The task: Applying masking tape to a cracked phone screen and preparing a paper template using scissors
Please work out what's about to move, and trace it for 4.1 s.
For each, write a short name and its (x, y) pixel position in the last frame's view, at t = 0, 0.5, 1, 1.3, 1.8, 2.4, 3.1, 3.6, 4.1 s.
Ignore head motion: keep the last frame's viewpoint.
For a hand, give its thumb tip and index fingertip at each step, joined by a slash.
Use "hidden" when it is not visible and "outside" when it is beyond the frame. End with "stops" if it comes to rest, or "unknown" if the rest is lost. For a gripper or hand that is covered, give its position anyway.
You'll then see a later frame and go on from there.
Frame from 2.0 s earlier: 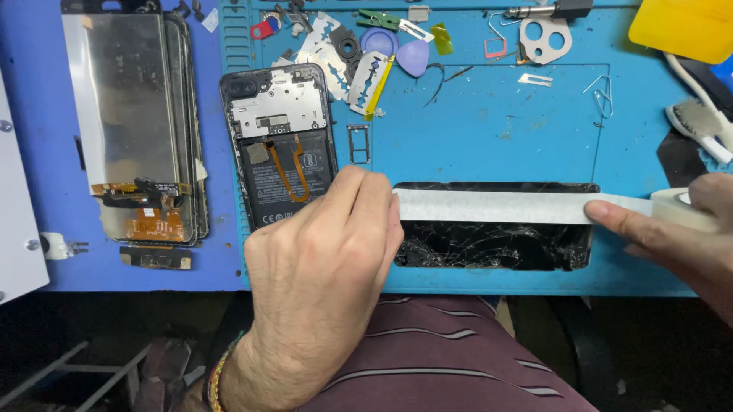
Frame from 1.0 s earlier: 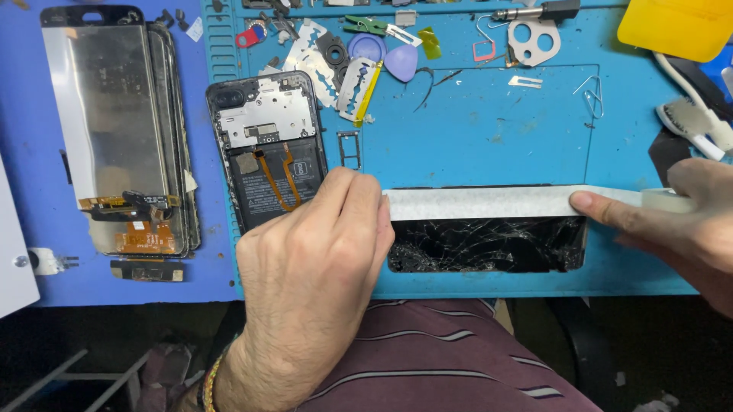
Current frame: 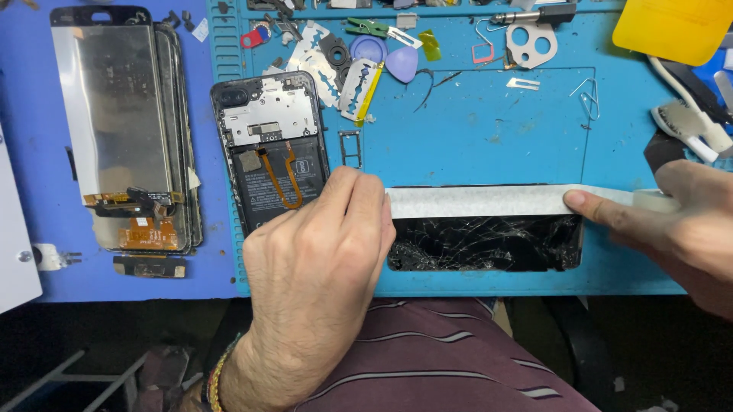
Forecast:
masking tape roll: (662, 203) (658, 200) (656, 196) (656, 193) hidden hidden hidden (645, 198) hidden
masking tape strip: (481, 201) (483, 198) (487, 195) (487, 193) (481, 189) (466, 183) (467, 186) (470, 181) (475, 188)
left hand: (359, 188)/(361, 226) (345, 197)/(363, 230) (350, 198)/(375, 231) (334, 207)/(361, 245) (427, 286)/(412, 232) (587, 337)/(558, 192) (584, 335)/(558, 199) (599, 329)/(572, 201) (626, 338)/(587, 204)
right hand: (628, 221)/(568, 185) (633, 216)/(570, 180) (617, 216)/(569, 178) (611, 209)/(564, 174) (598, 209)/(558, 166) (613, 222)/(546, 174) (597, 254)/(562, 183) (610, 221)/(639, 164) (626, 191)/(657, 202)

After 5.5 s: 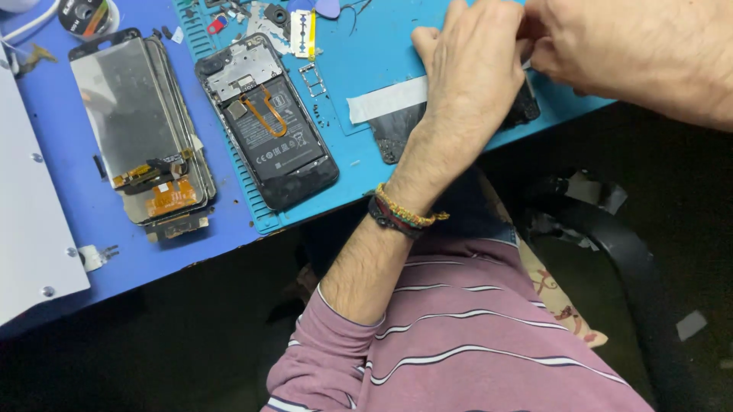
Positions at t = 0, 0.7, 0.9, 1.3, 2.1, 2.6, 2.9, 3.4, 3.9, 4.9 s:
masking tape roll: hidden (633, 44) (659, 113) (632, 143) (605, 67) (570, 116) (642, 60) (610, 63) (608, 62) (604, 65)
masking tape strip: (421, 92) (423, 92) (419, 96) (443, 85) stops
masking tape strip: hidden hidden hidden hidden hidden (455, 122) (473, 118) (458, 117) stops
left hand: (519, 47)/(520, 31) (526, 53)/(522, 44) (520, 56)/outside (586, 87)/(565, 70) (517, 113)/(519, 80) (394, 108)/(399, 114) (363, 132)/(367, 130) (358, 134)/(362, 133) (356, 133)/(360, 128) (354, 129)/(359, 127)
right hand: (545, 52)/(532, 51) (578, 89)/(593, 108) (645, 123)/(632, 108) (603, 215)/(613, 105) (522, 132)/(524, 49) (546, 179)/(544, 91) (606, 86)/(589, 83) (603, 85)/(553, 77) (594, 101)/(536, 86) (595, 87)/(533, 78)

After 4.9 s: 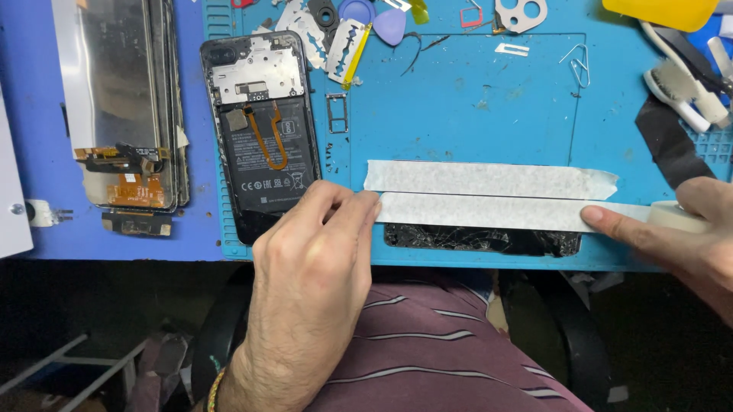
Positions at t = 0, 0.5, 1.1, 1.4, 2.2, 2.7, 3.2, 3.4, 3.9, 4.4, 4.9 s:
masking tape roll: (681, 217) (681, 216) (678, 214) (674, 212) (662, 197) hidden hidden hidden hidden hidden hidden
masking tape strip: (486, 212) (484, 212) (484, 210) (484, 209) (481, 205) (485, 218) (483, 219) (485, 219) (486, 226) (477, 225) (479, 229)
left hand: (367, 204)/(372, 209) (368, 205)/(370, 207) (363, 206)/(370, 204) (364, 207)/(370, 205) (353, 226)/(354, 215) (435, 285)/(401, 211) (579, 371)/(572, 219) (539, 362)/(518, 220) (598, 391)/(584, 223) (570, 399)/(544, 230) (585, 314)/(575, 232)
right hand: (657, 229)/(596, 192) (660, 221)/(594, 192) (655, 228)/(593, 192) (643, 232)/(598, 185) (633, 222)/(585, 182) (621, 219)/(577, 190) (641, 239)/(593, 211) (641, 242)/(589, 202) (635, 239)/(609, 220) (638, 242)/(602, 219) (640, 229)/(689, 239)

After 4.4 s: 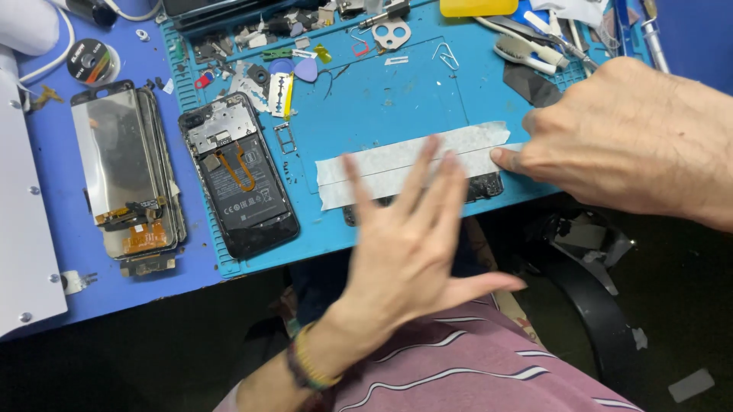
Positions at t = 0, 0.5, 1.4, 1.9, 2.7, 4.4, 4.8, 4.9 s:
masking tape roll: hidden hidden hidden (615, 133) (551, 296) hidden (606, 163) (603, 164)
masking tape strip: (408, 180) (407, 178) (392, 179) (391, 178) (425, 174) stops
masking tape strip: hidden hidden hidden hidden hidden (416, 187) (443, 205) (443, 206)
left hand: (521, 291)/(455, 165) (516, 224)/(480, 160) (504, 146)/(499, 151) (514, 145)/(505, 152) (520, 309)/(492, 262) (311, 199)/(314, 206) (338, 220)/(334, 233) (338, 221)/(332, 238)
right hand: (550, 164)/(519, 157) (534, 147)/(576, 144) (522, 145)/(552, 144) (547, 167)/(532, 175) (520, 339)/(523, 272) unknown

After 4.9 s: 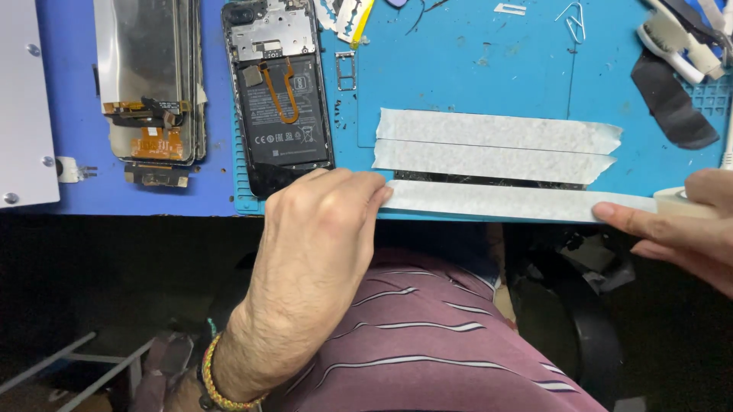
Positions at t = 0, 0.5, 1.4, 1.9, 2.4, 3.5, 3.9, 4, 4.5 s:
masking tape roll: (692, 206) (673, 204) (665, 204) (665, 204) (667, 204) hidden hidden hidden hidden
masking tape strip: (497, 203) (491, 197) (488, 194) (489, 196) (490, 196) (487, 192) (498, 196) (501, 203) (495, 198)
left hand: (382, 190)/(370, 207) (380, 183)/(370, 203) (364, 194)/(379, 194) (352, 208)/(369, 209) (354, 208)/(369, 213) (378, 190)/(382, 172) (367, 182)/(370, 165) (375, 189)/(390, 179) (489, 306)/(455, 186)
right hand: (644, 243)/(599, 203) (629, 240)/(588, 194) (631, 240)/(588, 195) (627, 241)/(588, 196) (629, 241)/(590, 195) (615, 208)/(577, 186) (618, 199)/(592, 181) (619, 199)/(592, 181) (603, 214)/(645, 212)

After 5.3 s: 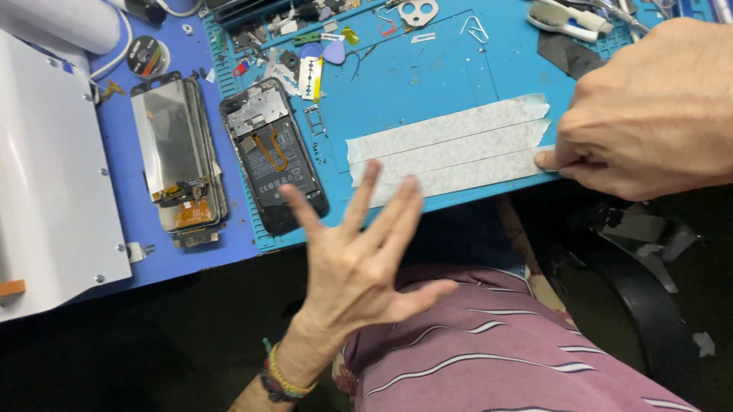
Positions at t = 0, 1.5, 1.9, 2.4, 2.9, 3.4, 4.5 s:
masking tape strip: (451, 179) (452, 181) (454, 180) (453, 183) (452, 181) (450, 184) (416, 192)
left hand: (459, 283)/(417, 190) (455, 283)/(427, 182) (492, 289)/(474, 176) (483, 300)/(466, 183) (486, 298)/(465, 179) (525, 222)/(521, 167) (521, 151)/(534, 161)
right hand: (551, 158)/(620, 158) (555, 164)/(622, 159) (551, 169)/(626, 161) (550, 170)/(625, 162) (552, 170)/(627, 163) (559, 164)/(582, 129) (597, 159)/(612, 188)

